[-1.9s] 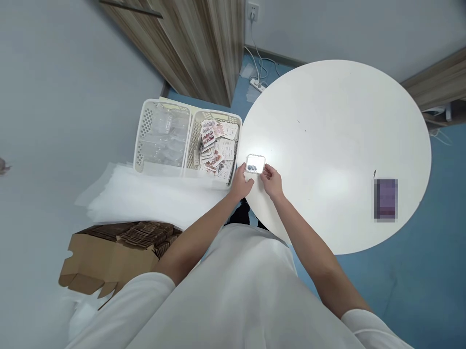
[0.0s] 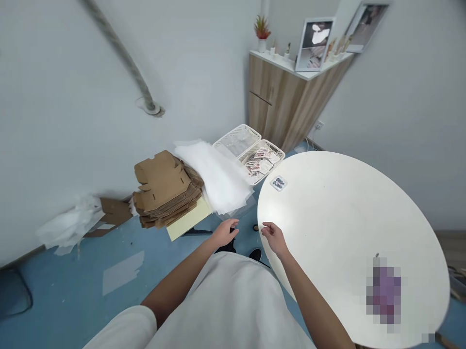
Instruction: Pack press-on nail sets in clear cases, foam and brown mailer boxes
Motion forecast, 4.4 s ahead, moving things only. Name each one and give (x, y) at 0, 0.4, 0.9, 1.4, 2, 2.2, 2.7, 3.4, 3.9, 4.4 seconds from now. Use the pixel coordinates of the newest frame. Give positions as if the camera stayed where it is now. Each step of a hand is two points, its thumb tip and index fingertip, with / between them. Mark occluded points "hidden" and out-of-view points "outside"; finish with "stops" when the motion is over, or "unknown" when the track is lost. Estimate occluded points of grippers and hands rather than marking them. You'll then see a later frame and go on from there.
white foam wrapping sheet: hidden hidden (219, 178) (217, 178) (233, 186) (248, 190) (285, 226) (295, 235) (290, 235) (290, 235)
left hand: (240, 230)/(241, 222) (223, 210)/(224, 203) (221, 191)/(218, 185) (208, 180)/(207, 178) (218, 191)/(218, 190) (230, 197)/(227, 192) (274, 225)/(275, 219) (288, 245)/(293, 234) (292, 251)/(299, 242) (282, 218)/(285, 206)
right hand: (263, 230)/(262, 225) (233, 199)/(236, 194) (227, 182)/(234, 179) (223, 180)/(226, 181) (238, 182)/(241, 184) (256, 196)/(258, 196) (311, 264)/(315, 264) (321, 281)/(329, 274) (319, 271)/(320, 260) (300, 230)/(303, 224)

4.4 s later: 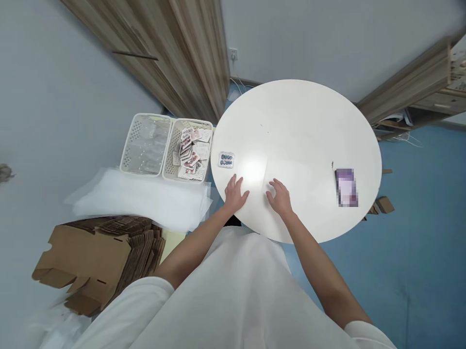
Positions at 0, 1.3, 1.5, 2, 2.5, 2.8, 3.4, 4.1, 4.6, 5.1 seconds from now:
clear case of dark press-on nails: (226, 160) (281, 194) (281, 195) (276, 201) (276, 201) (276, 201) (276, 201) (275, 205) hidden hidden
white foam wrapping sheet: (263, 182) (263, 182) (263, 182) (263, 182) (271, 188) (272, 189) (269, 189) (271, 190) (268, 194) (268, 192)
left hand: (248, 193)/(244, 179) (274, 208)/(277, 199) (277, 209)/(279, 200) (272, 220)/(274, 211) (263, 224)/(264, 216) (260, 218)/(261, 219) (261, 204)/(263, 199) (270, 218)/(276, 211) (272, 218)/(271, 214) (271, 207)/(273, 199)
right hand: (268, 193)/(269, 183) (288, 213)/(288, 202) (292, 214)/(290, 203) (288, 220)/(285, 215) (281, 223)/(278, 224) (282, 232)/(283, 227) (288, 216)/(289, 217) (278, 220)/(279, 214) (280, 222)/(280, 217) (284, 209)/(283, 204)

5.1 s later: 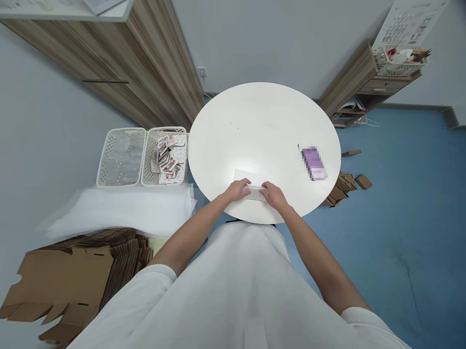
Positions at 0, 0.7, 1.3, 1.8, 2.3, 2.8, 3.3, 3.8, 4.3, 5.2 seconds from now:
white foam wrapping sheet: (254, 188) (253, 188) (256, 188) (253, 187) (249, 185) (248, 186) (248, 188) (254, 185) (253, 187) (252, 201)
left hand: (250, 192)/(251, 185) (246, 187)/(243, 183) (252, 200)/(259, 192) (252, 204)/(260, 192) (250, 210)/(258, 199) (242, 205)/(233, 191) (242, 194)/(239, 189) (254, 195)/(257, 191) (253, 201)/(257, 192) (251, 207)/(254, 201)
right hand: (262, 191)/(261, 188) (265, 186)/(264, 186) (270, 198)/(280, 196) (265, 187)/(265, 186) (262, 189)/(259, 186) (259, 196)/(256, 188) (257, 198)/(253, 191) (258, 197)/(258, 189) (260, 199)/(258, 191) (259, 209)/(256, 204)

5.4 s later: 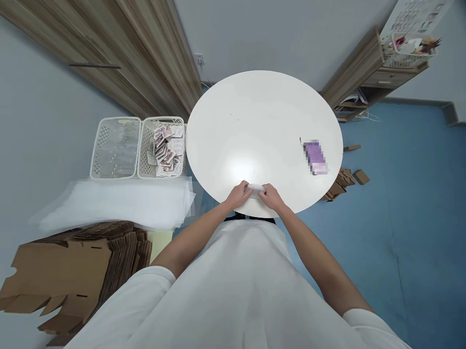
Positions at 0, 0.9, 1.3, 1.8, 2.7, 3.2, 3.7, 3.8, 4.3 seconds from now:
white foam wrapping sheet: (255, 188) (253, 186) (252, 186) (225, 170) (199, 147) stops
left hand: (251, 193)/(251, 190) (246, 189)/(240, 187) (246, 192)/(242, 187) (221, 180)/(217, 174) (200, 165)/(192, 154) (200, 169)/(192, 156) (208, 181)/(207, 172) (209, 184)/(209, 177) (186, 226)/(186, 220)
right hand: (261, 194)/(261, 197) (263, 194)/(264, 188) (260, 191)/(260, 186) (234, 175)/(234, 170) (208, 152)/(210, 151) (213, 158)/(216, 153) (229, 175)/(232, 172) (229, 178)/(231, 175) (211, 200)/(212, 199)

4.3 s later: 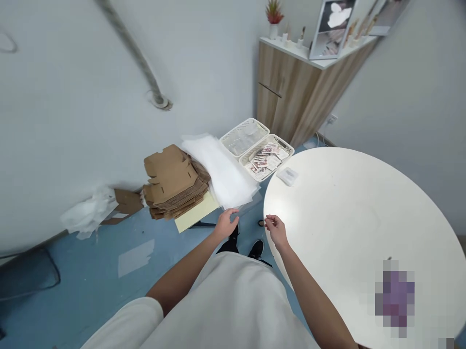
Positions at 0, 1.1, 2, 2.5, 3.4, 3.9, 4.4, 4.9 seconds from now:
brown cardboard mailer box: (169, 173) (170, 175) (168, 173) (168, 170) (204, 171) (289, 205) (323, 237) (329, 241)
left hand: (238, 217)/(240, 212) (173, 200)/(169, 190) (168, 195)/(171, 198) (157, 192)/(162, 194) (172, 194)/(167, 183) (253, 213)/(257, 204) (289, 227)/(296, 219) (300, 249)/(308, 236)
right hand: (267, 219)/(266, 218) (196, 176)/(192, 172) (184, 171)/(189, 167) (181, 193)/(188, 184) (232, 177)/(236, 170) (322, 241)/(320, 230) (348, 284)/(342, 276) (347, 273)/(367, 272)

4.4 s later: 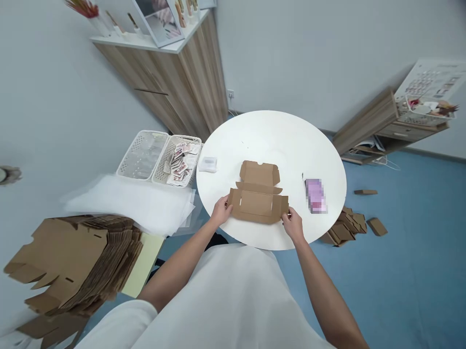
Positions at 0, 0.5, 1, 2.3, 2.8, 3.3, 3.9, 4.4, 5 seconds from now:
left hand: (230, 207)/(232, 196) (246, 216)/(246, 202) (241, 214)/(248, 207) (249, 215)/(254, 192) (233, 210)/(227, 197) (231, 205)/(231, 202) (239, 205)/(236, 201) (234, 206)/(235, 204) (240, 223)/(240, 193)
right hand: (285, 213)/(281, 211) (282, 206)/(293, 195) (283, 187)/(284, 185) (269, 219)/(272, 194) (266, 219)/(268, 194) (265, 219)/(266, 195) (261, 220)/(263, 196) (261, 225)/(262, 197) (261, 225)/(261, 197)

